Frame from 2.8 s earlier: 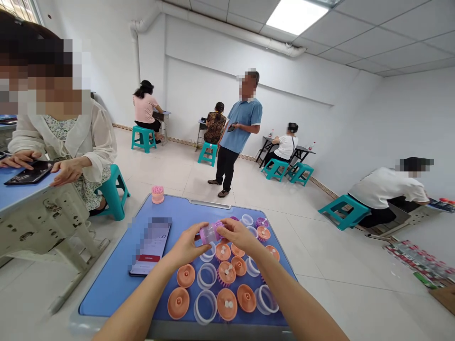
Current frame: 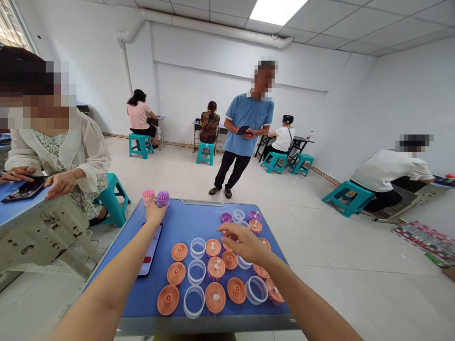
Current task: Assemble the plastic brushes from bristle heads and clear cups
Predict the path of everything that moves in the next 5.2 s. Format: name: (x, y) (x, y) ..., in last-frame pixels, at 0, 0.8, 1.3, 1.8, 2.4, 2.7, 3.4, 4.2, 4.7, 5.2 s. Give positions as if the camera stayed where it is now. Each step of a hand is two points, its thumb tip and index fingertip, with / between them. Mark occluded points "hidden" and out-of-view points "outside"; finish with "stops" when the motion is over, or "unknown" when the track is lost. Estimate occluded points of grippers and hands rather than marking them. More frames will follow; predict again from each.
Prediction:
clear plastic cup: (198, 248) (198, 248) (198, 248) (198, 248) (198, 248) (197, 246) (191, 234) stops
peach brush head with pink bristles: (213, 247) (213, 247) (213, 247) (213, 247) (213, 239) (212, 239) (211, 234) (212, 234) (210, 234) (206, 235)
left hand: (165, 203)/(161, 200) (185, 237)/(187, 231) (181, 240)/(184, 237) (185, 246)/(190, 241) (193, 256)/(195, 231) (195, 257)/(201, 238) (192, 242)/(194, 229) (196, 244)/(195, 230) (198, 244)/(196, 229) (200, 246)/(198, 231)
right hand: (223, 238)/(216, 232) (229, 250)/(218, 243) (222, 254)/(208, 242) (217, 254)/(207, 241) (213, 252)/(212, 228) (212, 252)/(210, 233) (212, 244)/(207, 229) (210, 246)/(208, 224) (209, 244)/(207, 228) (205, 244)/(202, 226)

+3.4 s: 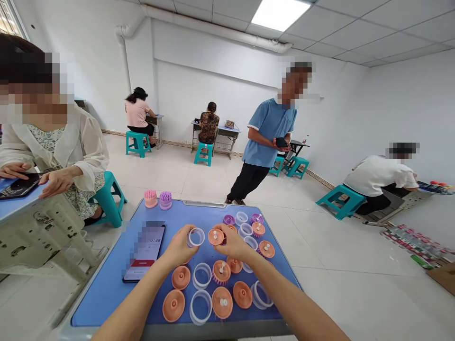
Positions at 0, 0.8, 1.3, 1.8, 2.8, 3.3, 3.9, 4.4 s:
left hand: (197, 245)/(199, 232) (202, 247)/(200, 232) (204, 247)/(201, 232) (206, 250)/(203, 233) (206, 250)/(205, 234) (206, 248)/(204, 239) (206, 255)/(206, 235) (206, 254)/(206, 234)
right hand: (217, 247)/(213, 231) (216, 249)/(213, 227) (215, 247)/(212, 230) (212, 247)/(207, 229) (208, 247)/(207, 236) (209, 251)/(205, 234) (208, 243)/(210, 245) (207, 245)/(206, 235)

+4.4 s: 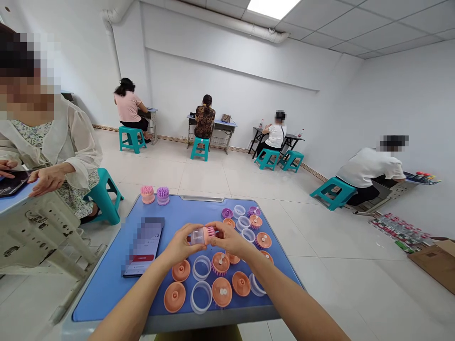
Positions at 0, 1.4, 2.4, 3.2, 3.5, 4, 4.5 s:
clear plastic cup: (198, 237) (195, 234) (198, 239) (209, 227) (207, 233) (204, 236) (203, 236)
peach brush head with pink bristles: (209, 235) (206, 232) (208, 236) (221, 228) (219, 233) (216, 234) (215, 234)
left hand: (205, 247)/(205, 228) (204, 243)/(202, 226) (205, 249)/(203, 228) (178, 251)/(187, 231) (173, 255)/(191, 241) (175, 256)/(190, 243) (179, 253)/(187, 240)
right hand: (206, 238)/(205, 229) (206, 237)/(203, 226) (205, 232)/(207, 236) (217, 226)/(218, 224) (215, 234)/(216, 228) (211, 240)/(211, 230) (210, 241)/(210, 229)

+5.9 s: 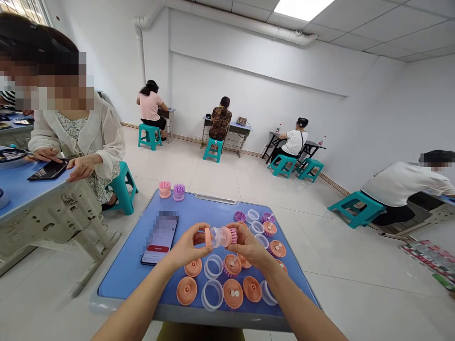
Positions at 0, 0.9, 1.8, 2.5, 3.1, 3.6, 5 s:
peach brush head with pink bristles: (230, 237) (228, 237) (224, 230) (226, 234) (222, 227) (224, 232) (226, 232)
left hand: (212, 250)/(212, 230) (214, 252)/(214, 227) (210, 243)/(210, 225) (211, 245)/(211, 226) (209, 241)/(208, 223) (210, 244)/(211, 226) (214, 248)/(212, 223)
right hand: (229, 248)/(227, 229) (225, 249)/(223, 230) (221, 240)/(219, 221) (225, 228)/(222, 229) (223, 237)/(221, 220) (223, 230)/(222, 230) (224, 239)/(221, 223)

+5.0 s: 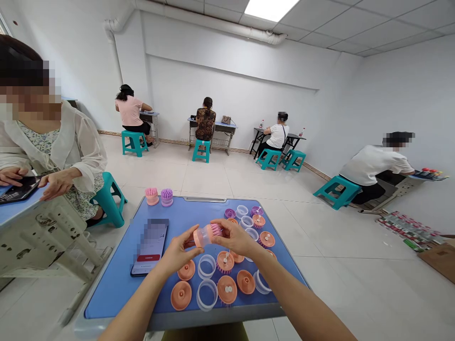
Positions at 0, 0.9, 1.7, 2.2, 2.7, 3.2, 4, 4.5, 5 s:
clear plastic cup: (204, 236) (205, 237) (206, 236) (205, 235) (204, 234) (210, 228) (191, 233) (193, 232) (194, 231)
peach brush head with pink bristles: (214, 232) (215, 233) (216, 234) (215, 233) (215, 233) (222, 229) (203, 237) stops
peach round lid: (198, 239) (198, 239) (199, 238) (198, 237) (197, 235) (191, 238) (181, 241) stops
left hand: (203, 249)/(200, 225) (201, 248)/(201, 228) (203, 248)/(202, 227) (201, 246)/(200, 227) (199, 245)/(199, 226) (192, 243)/(195, 227) (194, 238)/(194, 225) (195, 237)/(198, 226) (195, 234)/(200, 230)
right hand: (212, 239)/(209, 224) (209, 239)/(209, 231) (212, 232)/(213, 233) (212, 231)/(214, 232) (212, 238)/(213, 227) (224, 233)/(220, 223) (200, 240)/(198, 230) (200, 235)/(196, 229) (198, 244)/(200, 219)

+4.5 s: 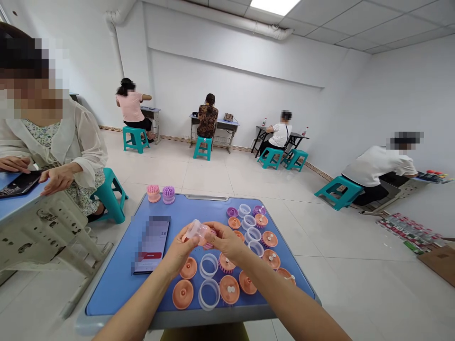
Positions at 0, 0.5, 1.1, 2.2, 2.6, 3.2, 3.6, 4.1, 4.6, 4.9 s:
clear plastic cup: (196, 231) (198, 230) (195, 228) (203, 229) (206, 235) (207, 244) (207, 245) (207, 239) stops
peach brush head with pink bristles: (208, 238) (207, 236) (222, 230) (227, 231) (226, 238) (220, 245) (220, 243) (220, 237) stops
left hand: (199, 236)/(201, 224) (199, 233)/(203, 228) (195, 230)/(198, 224) (204, 237)/(201, 222) (207, 242)/(205, 223) (207, 238)/(209, 249) (209, 241)/(212, 246) (209, 247)/(207, 229) stops
right hand: (203, 234)/(200, 228) (201, 243)/(204, 218) (215, 235)/(214, 220) (217, 239)/(220, 221) (216, 253)/(213, 226) (212, 258)/(209, 237) (211, 257)/(208, 235) (218, 243)/(214, 231) (222, 230)/(217, 237) (219, 236)/(217, 234)

